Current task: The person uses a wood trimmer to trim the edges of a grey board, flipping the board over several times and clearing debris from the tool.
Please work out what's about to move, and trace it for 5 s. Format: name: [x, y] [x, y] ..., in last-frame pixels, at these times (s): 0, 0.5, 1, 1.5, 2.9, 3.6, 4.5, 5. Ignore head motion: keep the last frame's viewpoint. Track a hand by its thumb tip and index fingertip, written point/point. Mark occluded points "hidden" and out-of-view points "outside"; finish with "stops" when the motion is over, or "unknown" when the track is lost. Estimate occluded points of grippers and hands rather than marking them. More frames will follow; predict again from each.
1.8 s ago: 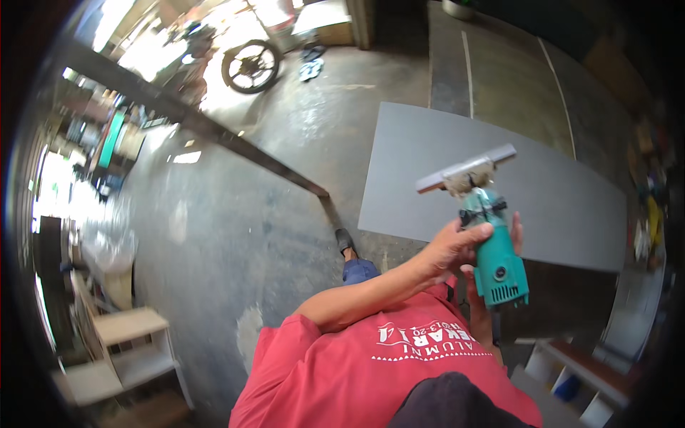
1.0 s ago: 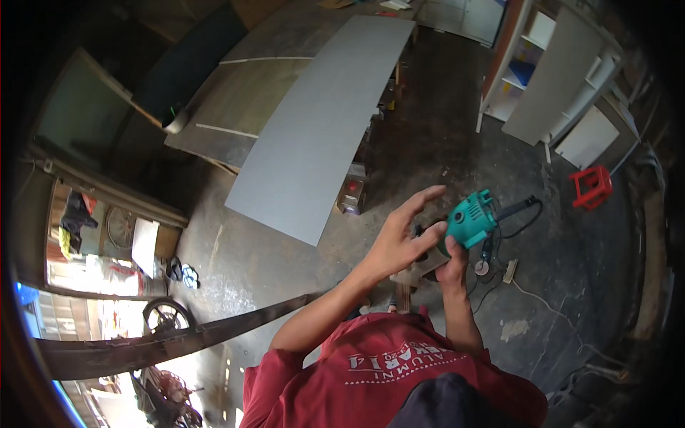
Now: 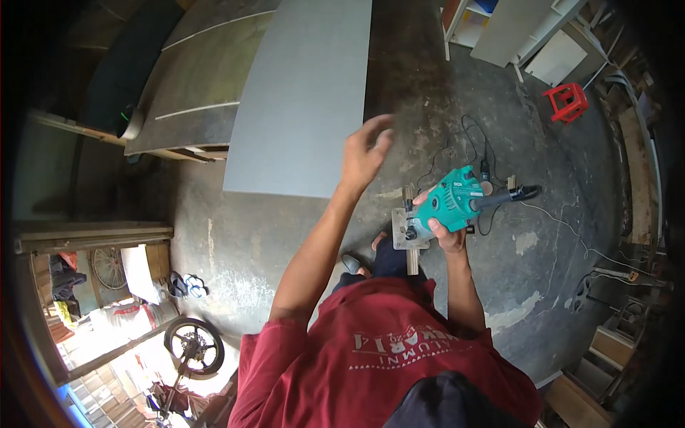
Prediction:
teal electric wood trimmer: [444, 205] [430, 175] [403, 160] [379, 165] [385, 149] [388, 184] [382, 160] [385, 182]
left hand: [394, 144]/[391, 127] [342, 168]/[340, 144] [316, 119]/[306, 102] [321, 109]/[309, 95] [321, 110]/[309, 96] [325, 104]/[312, 90] unknown
right hand: [426, 222]/[426, 196] [415, 179]/[422, 163] [384, 174]/[390, 145] [371, 172]/[375, 143] [380, 141]/[385, 121] [387, 188]/[392, 155] [376, 159]/[385, 133] [382, 185]/[392, 150]

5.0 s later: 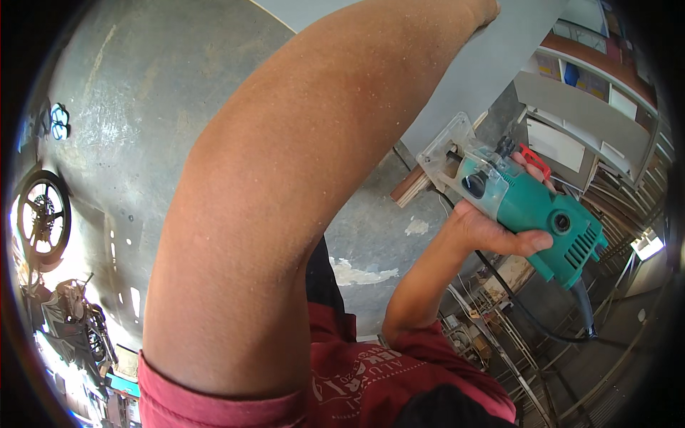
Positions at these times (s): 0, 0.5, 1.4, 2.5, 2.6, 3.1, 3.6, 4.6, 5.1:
teal electric wood trimmer: [522, 203] [513, 221] [551, 147] [547, 148] [547, 151] [597, 125] [595, 96] [605, 54] [590, 84]
left hand: [499, 1]/outside [500, 0]/outside [494, 1]/outside [398, 77]/[413, 27] [386, 91]/[403, 38] [368, 112]/[386, 48] [392, 57]/outside outside outside
right hand: [550, 239]/[555, 181] [539, 260]/[552, 200] [584, 172]/[567, 126] [554, 149]/[560, 135] [555, 149]/[561, 137] [603, 115]/[596, 109] [591, 80]/[597, 88] [600, 35]/[603, 48] [596, 84]/[588, 73]

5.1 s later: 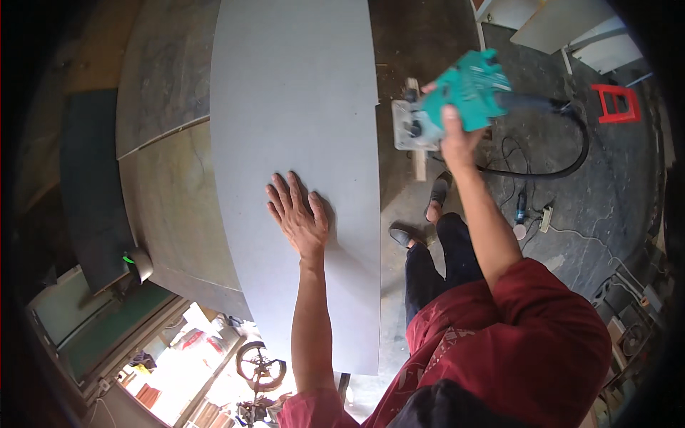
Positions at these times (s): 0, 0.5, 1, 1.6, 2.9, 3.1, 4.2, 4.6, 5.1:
teal electric wood trimmer: [455, 102] [527, 160] [533, 164] [466, 141] [389, 61] [386, 37] outside outside outside
left hand: [313, 193]/[290, 174] [367, 143]/[353, 117] [362, 133]/[354, 99] [261, 164]/[239, 159] [266, 164]/[243, 157] [266, 166]/[243, 159] [269, 180]/[247, 165] [288, 109]/[263, 100] [319, 44]/[293, 37]
right hand: [448, 103]/[448, 81] [550, 149]/[533, 141] [553, 156]/[533, 145] [442, 153]/[448, 120] [370, 63]/[382, 37] [370, 34]/[379, 17] outside outside outside

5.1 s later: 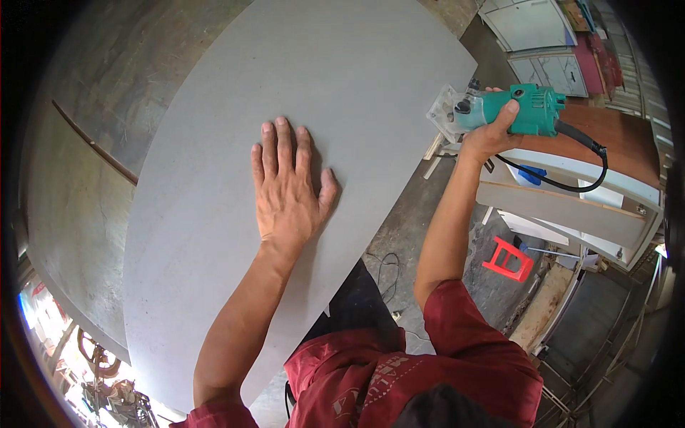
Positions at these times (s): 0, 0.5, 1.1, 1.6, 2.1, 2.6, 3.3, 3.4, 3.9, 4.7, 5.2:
teal electric wood trimmer: [505, 111] [512, 84] [518, 68] [519, 63] [518, 56] [511, 130] [433, 292] [432, 309] [421, 314] hidden hidden
right hand: [512, 101]/[511, 92] [521, 73]/[518, 69] [528, 55]/[518, 54] [529, 49]/[522, 49] [529, 43]/[520, 43] [541, 122]/[522, 111] [429, 286]/[418, 274] [430, 304]/[418, 294] [414, 315]/[408, 304] [394, 309]/[398, 296] [381, 322]/[387, 310]

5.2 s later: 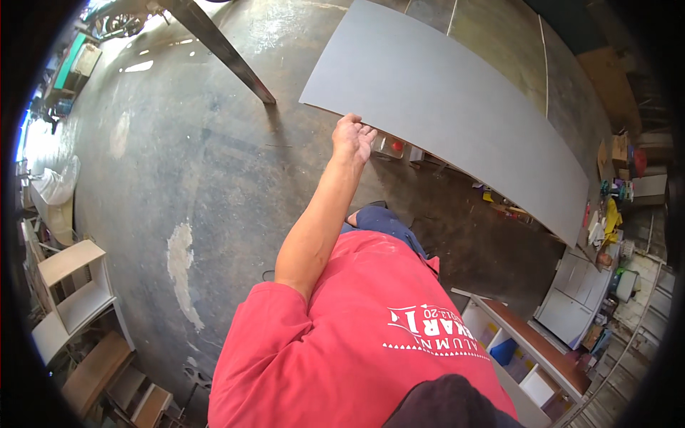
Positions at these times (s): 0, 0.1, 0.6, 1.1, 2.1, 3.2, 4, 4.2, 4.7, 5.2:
teal electric wood trimmer: hidden hidden [412, 261] [319, 271] [230, 230] [314, 169] [325, 147] [325, 147] [319, 150] [319, 149]
left hand: [358, 113]/[361, 113] [355, 111]/[360, 116] [293, 80]/[290, 78] [333, 76]/[333, 81] [256, 229]/[273, 240] [378, 114]/[418, 100] [381, 115]/[419, 103] [384, 117]/[421, 105] [394, 126]/[425, 115] [405, 125]/[429, 115]
right hand: [427, 271]/[427, 274] [423, 272]/[423, 275] [402, 269]/[403, 271] [327, 261]/[324, 264] [218, 233]/[257, 216] [313, 147]/[338, 174] [326, 132]/[358, 156] [324, 134]/[352, 154] [321, 136]/[351, 159] [317, 133]/[350, 162]

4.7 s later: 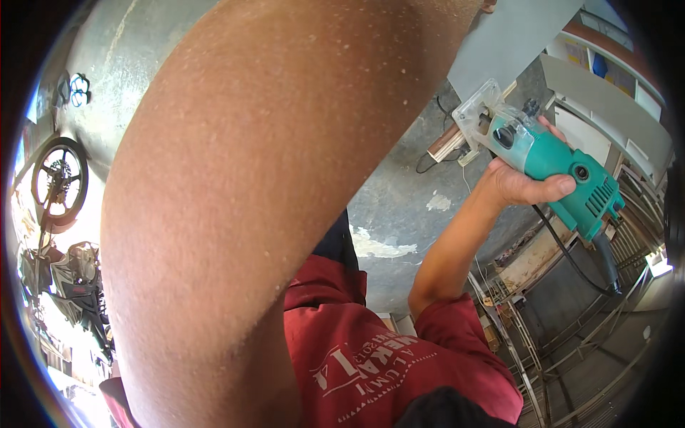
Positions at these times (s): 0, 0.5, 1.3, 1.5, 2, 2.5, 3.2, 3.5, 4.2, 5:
teal electric wood trimmer: [546, 164] [548, 165] [548, 165] [552, 164] [550, 166] [519, 275] [436, 257] [451, 254] [554, 175] [565, 151]
right hand: [573, 182]/[559, 129] [573, 188]/[565, 137] [574, 184]/[561, 132] [579, 185]/[561, 131] [575, 189]/[569, 141] [515, 290]/[530, 246] [428, 250]/[445, 251] [442, 248]/[460, 246] [556, 169]/[562, 154] [576, 155]/[575, 124]

